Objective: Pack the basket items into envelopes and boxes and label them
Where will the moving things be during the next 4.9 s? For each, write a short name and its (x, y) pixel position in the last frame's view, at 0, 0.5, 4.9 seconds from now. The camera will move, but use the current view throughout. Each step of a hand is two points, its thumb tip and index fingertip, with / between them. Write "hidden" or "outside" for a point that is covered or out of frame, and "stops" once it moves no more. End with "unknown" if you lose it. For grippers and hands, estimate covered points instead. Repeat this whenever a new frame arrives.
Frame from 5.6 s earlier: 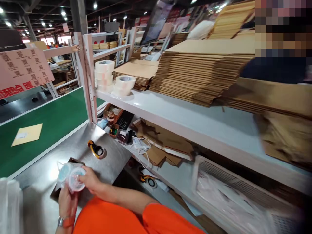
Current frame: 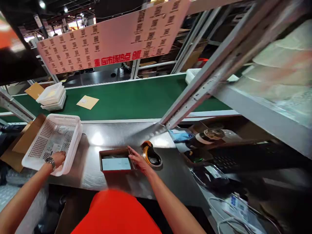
small brown cardboard box: (116, 161) (119, 162) (123, 164)
yellow tape dispenser: (151, 155) (151, 155) (148, 184)
small bagged metal part: (81, 155) (106, 151) hidden
left hand: (61, 160)/(63, 160) (102, 153)/(104, 150) (115, 150)/(112, 157)
right hand: (128, 156)/(125, 147) (123, 157)/(123, 152) (150, 193)/(146, 181)

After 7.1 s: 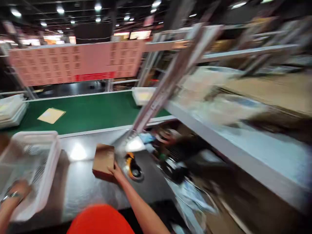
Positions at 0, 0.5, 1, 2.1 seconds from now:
white shipping label: hidden hidden (124, 166) (117, 162)

